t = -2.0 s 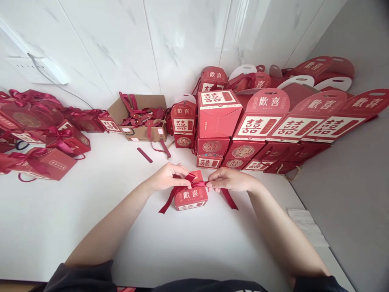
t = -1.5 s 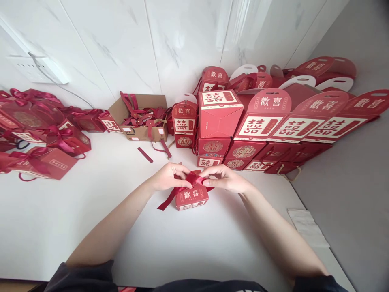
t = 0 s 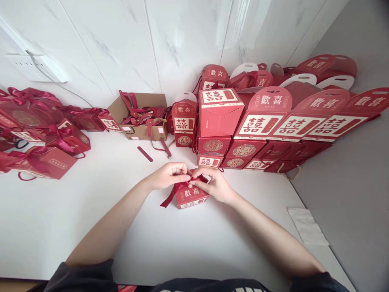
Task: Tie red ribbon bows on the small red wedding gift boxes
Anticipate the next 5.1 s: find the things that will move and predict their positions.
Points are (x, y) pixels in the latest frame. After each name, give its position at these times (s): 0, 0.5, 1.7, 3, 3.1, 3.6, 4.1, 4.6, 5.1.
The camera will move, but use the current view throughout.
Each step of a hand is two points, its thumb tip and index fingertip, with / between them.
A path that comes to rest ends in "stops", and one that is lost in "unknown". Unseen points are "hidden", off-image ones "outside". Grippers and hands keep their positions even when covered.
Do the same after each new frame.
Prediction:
left hand: (191, 178)/(182, 178) (191, 188)/(184, 181) (182, 179)/(176, 185) (177, 177)/(177, 174) (177, 181)/(182, 181) (174, 182)/(179, 181) (187, 186)/(182, 185) (189, 192)/(180, 186) (189, 193)/(183, 188)
right hand: (193, 182)/(193, 182) (196, 187)/(191, 188) (191, 185)/(189, 181) (205, 172)/(204, 173) (205, 172)/(205, 174) (199, 179)/(198, 180) (196, 182)/(197, 181) (198, 184)/(198, 180) (198, 188)/(198, 184)

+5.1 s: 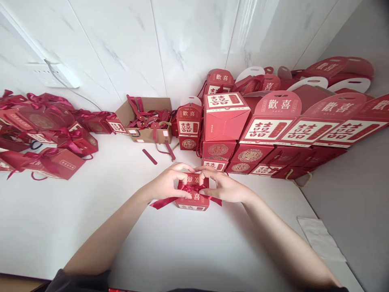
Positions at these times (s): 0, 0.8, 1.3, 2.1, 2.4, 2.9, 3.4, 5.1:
left hand: (193, 198)/(187, 192) (192, 198)/(181, 191) (193, 198)/(190, 191) (188, 193)/(179, 191) (188, 182)/(184, 190) (191, 179)/(183, 191) (189, 184)/(181, 185) (189, 188)/(173, 192)
right hand: (202, 193)/(202, 188) (200, 190)/(202, 191) (198, 191)/(204, 195) (205, 176)/(206, 177) (202, 192)/(205, 189) (206, 186)/(215, 189) (208, 198)/(212, 190) (223, 223)/(213, 230)

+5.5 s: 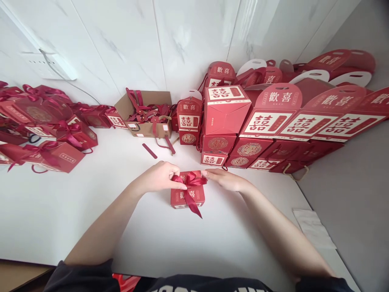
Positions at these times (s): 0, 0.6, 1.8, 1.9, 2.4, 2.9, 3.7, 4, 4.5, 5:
small red wedding gift box: (188, 190) (188, 188) (192, 187) (192, 187) (191, 183) (192, 183) (191, 183) (192, 183) stops
left hand: (187, 188)/(169, 182) (188, 188)/(176, 181) (185, 180)/(176, 185) (185, 181)/(176, 185) (183, 177)/(175, 181) (182, 176)/(176, 181) (189, 172)/(178, 180) (189, 172)/(178, 179) (189, 170)/(178, 177) (192, 185)/(196, 174)

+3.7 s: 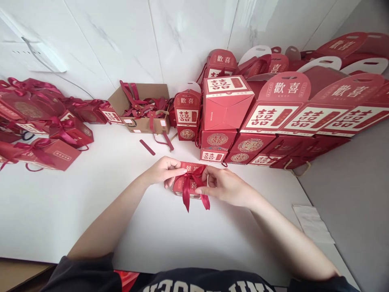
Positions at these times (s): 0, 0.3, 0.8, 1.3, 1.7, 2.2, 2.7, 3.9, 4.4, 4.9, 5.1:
left hand: (187, 170)/(176, 178) (187, 169)/(176, 177) (187, 168)/(176, 175) (190, 183)/(195, 172) (188, 185)/(193, 173) (186, 184)/(190, 175) (189, 171)/(176, 177) (194, 182)/(194, 174) (192, 187)/(193, 175) (192, 186)/(192, 175) (188, 184)/(179, 177)
right hand: (201, 187)/(209, 185) (206, 186)/(212, 184) (212, 191)/(215, 187) (213, 168)/(213, 168) (206, 174)/(210, 179) (206, 175)/(211, 180) (206, 179)/(219, 191) (217, 174)/(215, 176) (205, 177)/(211, 182) (206, 176)/(212, 181) (207, 171)/(211, 175)

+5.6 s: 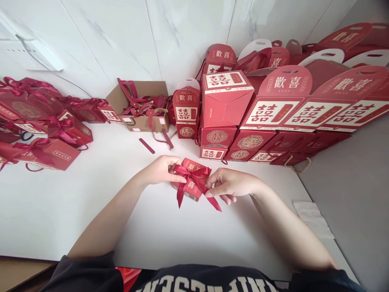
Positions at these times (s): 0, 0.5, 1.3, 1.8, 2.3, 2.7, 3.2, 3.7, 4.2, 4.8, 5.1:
small red wedding gift box: (192, 179) (191, 179) (193, 180) (193, 171) (189, 193) (188, 192) (189, 189) (184, 186) (187, 182) stops
red satin ribbon: (191, 175) (190, 174) (192, 175) (192, 166) (189, 189) (188, 188) (188, 185) (183, 180) (187, 178) (185, 178) (188, 177)
left hand: (188, 182)/(178, 175) (187, 182)/(186, 174) (188, 188)/(185, 177) (182, 178)/(180, 170) (180, 182)/(173, 189) (177, 197)/(172, 189) (179, 182)/(174, 184) (182, 173)/(169, 176) (184, 174)/(171, 178) (184, 173)/(169, 175) (185, 172)/(175, 173)
right hand: (206, 197)/(213, 201) (215, 195)/(224, 197) (202, 173)/(206, 177) (205, 171)/(209, 176) (204, 181)/(209, 188) (204, 188)/(210, 191) (209, 172)/(209, 177) (213, 215)/(216, 218) (204, 201)/(210, 206) (214, 201)/(219, 205) (220, 205)/(220, 203)

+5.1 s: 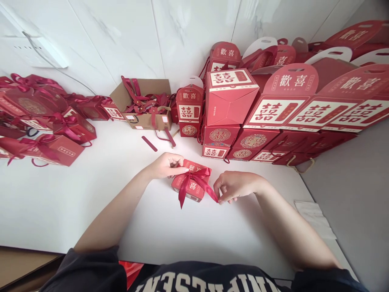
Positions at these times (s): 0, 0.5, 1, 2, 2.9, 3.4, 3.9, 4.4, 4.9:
left hand: (188, 170)/(178, 170) (176, 185)/(170, 197) (183, 187)/(182, 193) (175, 182)/(174, 180) (167, 171)/(168, 181) (172, 176)/(168, 185) (153, 173)/(158, 160) (182, 182)/(187, 169) (164, 162)/(166, 185)
right hand: (222, 202)/(221, 201) (206, 169)/(207, 171) (204, 170)/(209, 177) (206, 170)/(211, 176) (205, 170)/(210, 176) (203, 171)/(210, 177) (214, 162)/(210, 160) (211, 194)/(207, 169) (208, 166)/(204, 165)

